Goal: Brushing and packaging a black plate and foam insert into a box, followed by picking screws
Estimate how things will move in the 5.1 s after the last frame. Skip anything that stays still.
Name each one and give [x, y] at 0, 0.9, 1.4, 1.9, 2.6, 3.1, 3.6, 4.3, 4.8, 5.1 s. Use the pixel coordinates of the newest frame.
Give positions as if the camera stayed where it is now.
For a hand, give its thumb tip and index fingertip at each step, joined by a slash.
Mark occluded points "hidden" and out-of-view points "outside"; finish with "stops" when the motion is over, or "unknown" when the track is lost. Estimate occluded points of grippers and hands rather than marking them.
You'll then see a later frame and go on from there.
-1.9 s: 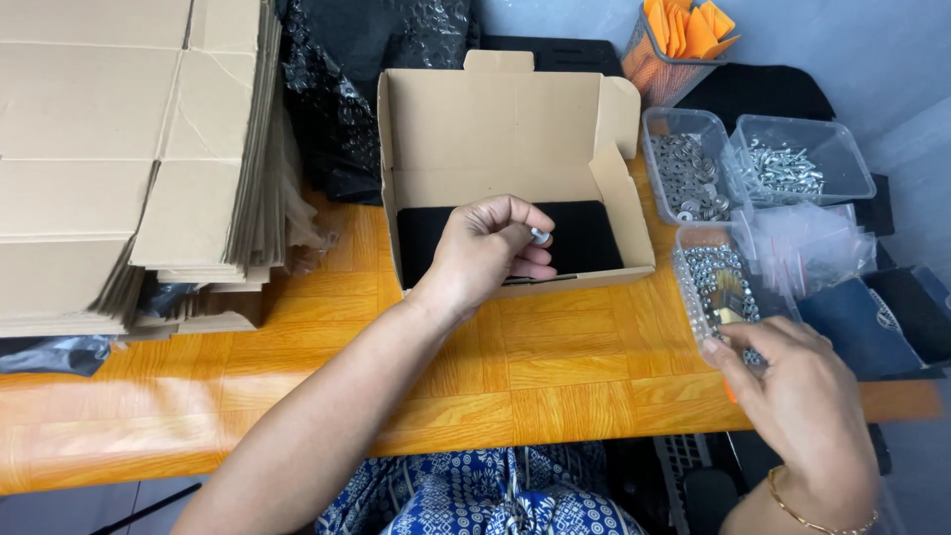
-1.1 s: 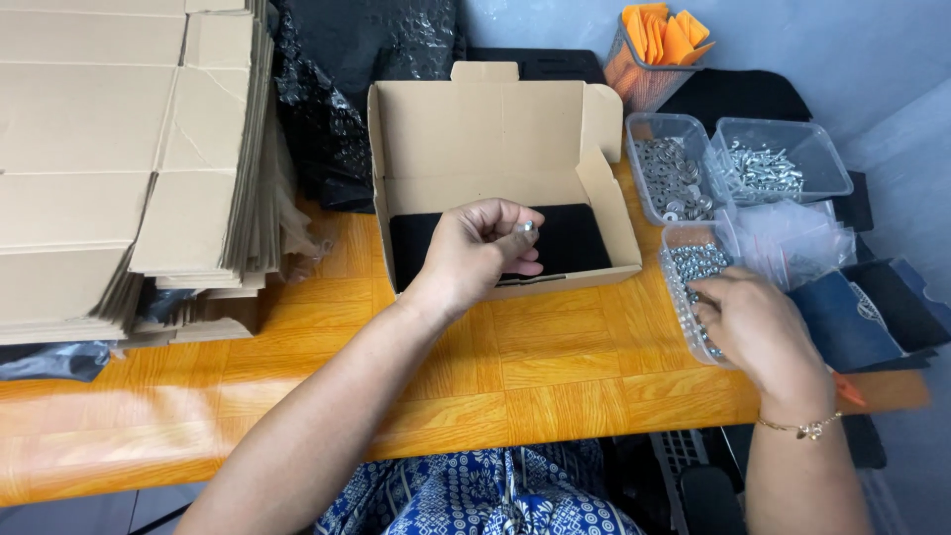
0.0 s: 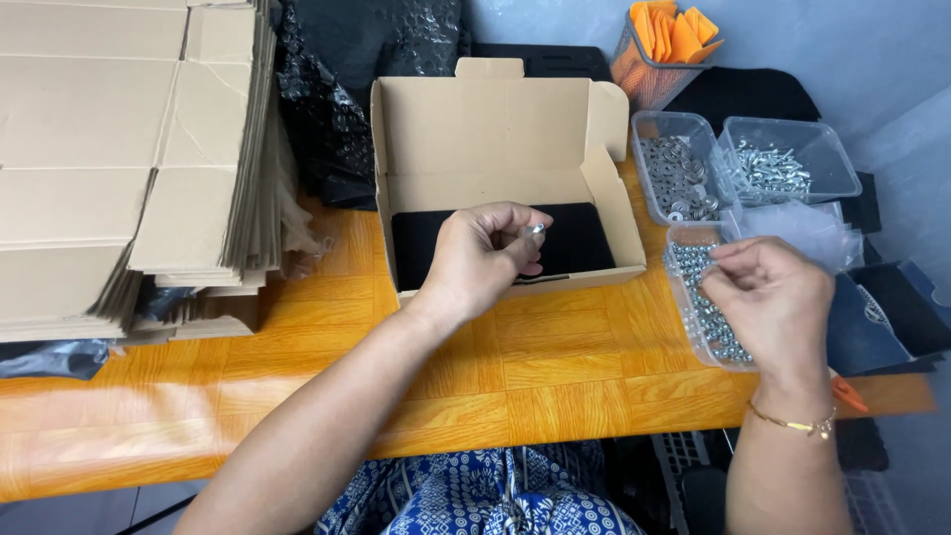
silver screw with washer: [536, 230] [521, 227] [516, 239] [524, 242] [529, 242] [535, 240] stops
small silver nut: [709, 266] [527, 226] [522, 238] [530, 240] [536, 239] [543, 237] stops
left hand: [544, 235]/[552, 228] [524, 235]/[527, 222] [521, 249]/[525, 236] [528, 252]/[532, 238] [531, 253]/[532, 238] [532, 253]/[534, 239] [532, 249]/[538, 236] stops
right hand: [706, 271]/[714, 263] [530, 224]/[526, 216] [530, 239]/[521, 237] [535, 235]/[525, 234] [536, 235]/[531, 228] [544, 238]/[543, 229] [550, 237]/[544, 224] [546, 241]/[545, 223] [544, 239]/[548, 227] [544, 239]/[550, 233]

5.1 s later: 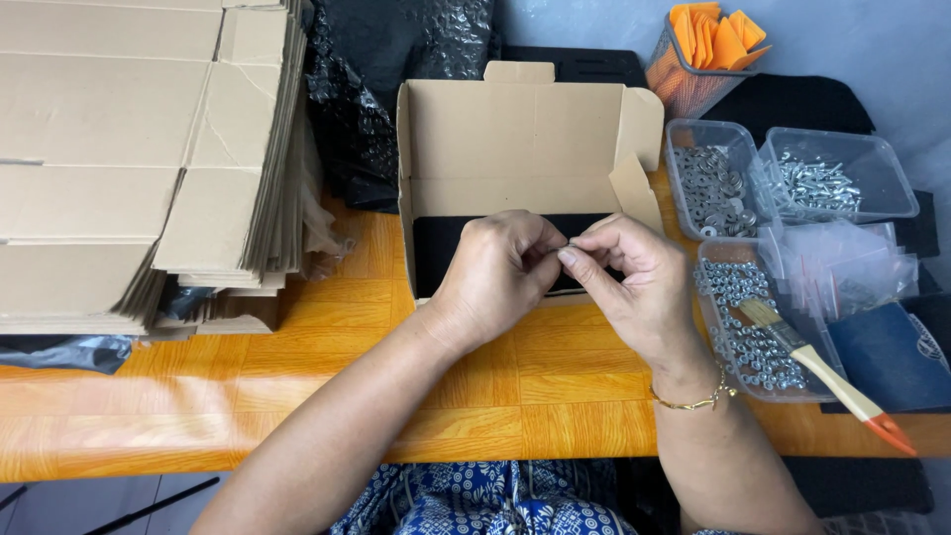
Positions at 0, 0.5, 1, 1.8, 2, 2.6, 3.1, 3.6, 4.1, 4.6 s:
left hand: [553, 256]/[558, 246] [557, 257]/[560, 246] [566, 256]/[563, 243] [563, 255]/[562, 243] [564, 258]/[561, 246] [562, 257]/[560, 247] [569, 261]/[565, 250] [565, 259]/[564, 247] [564, 275]/[566, 258] [563, 266]/[566, 252]
right hand: [564, 251]/[570, 246] [567, 249]/[583, 222] [573, 249]/[573, 234] [571, 247]/[570, 228] [568, 252]/[573, 235] [571, 246]/[566, 229] [570, 247]/[569, 234] [566, 256]/[579, 227] [574, 254]/[564, 246] [569, 256]/[569, 238]

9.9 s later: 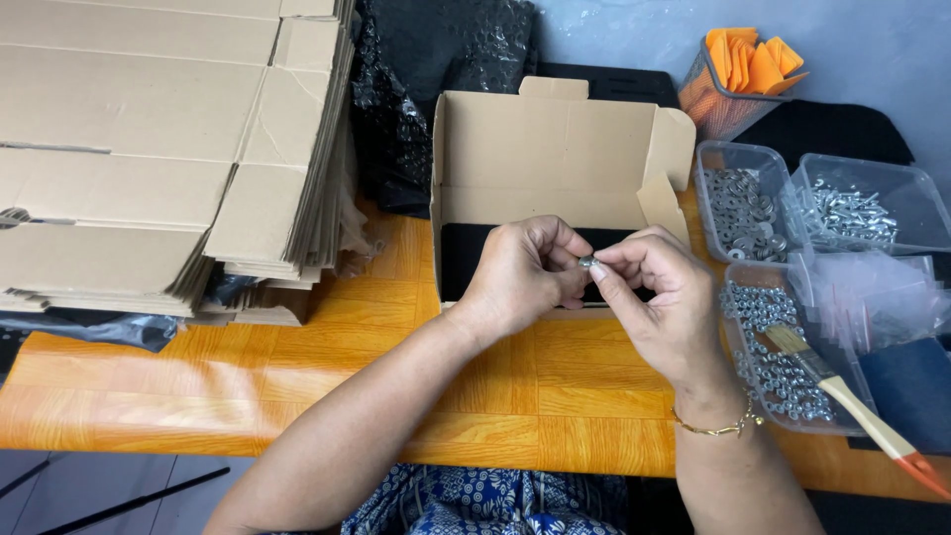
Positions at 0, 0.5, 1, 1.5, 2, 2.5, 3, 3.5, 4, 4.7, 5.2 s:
silver screw with washer: [584, 262] [584, 262] [584, 259] [584, 259] [609, 248] [596, 256] stops
small silver nut: [590, 262] [589, 262] [592, 260] [589, 260] [614, 247] [600, 256] stops
left hand: [587, 278]/[586, 260] [588, 278]/[585, 260] [585, 274]/[583, 256] [587, 276]/[585, 258] [582, 238]/[588, 241] [590, 243]/[598, 259] [590, 248]/[599, 252] [589, 249]/[598, 254] [585, 250]/[597, 252] stops
right hand: [597, 262]/[599, 254] [596, 259]/[604, 252] [594, 264]/[595, 251] [594, 258]/[600, 259] [624, 251]/[618, 240] [613, 253]/[604, 243] [602, 256]/[603, 243] [597, 262]/[597, 250] [596, 263]/[596, 248] [596, 263]/[593, 251] [598, 259]/[602, 255]

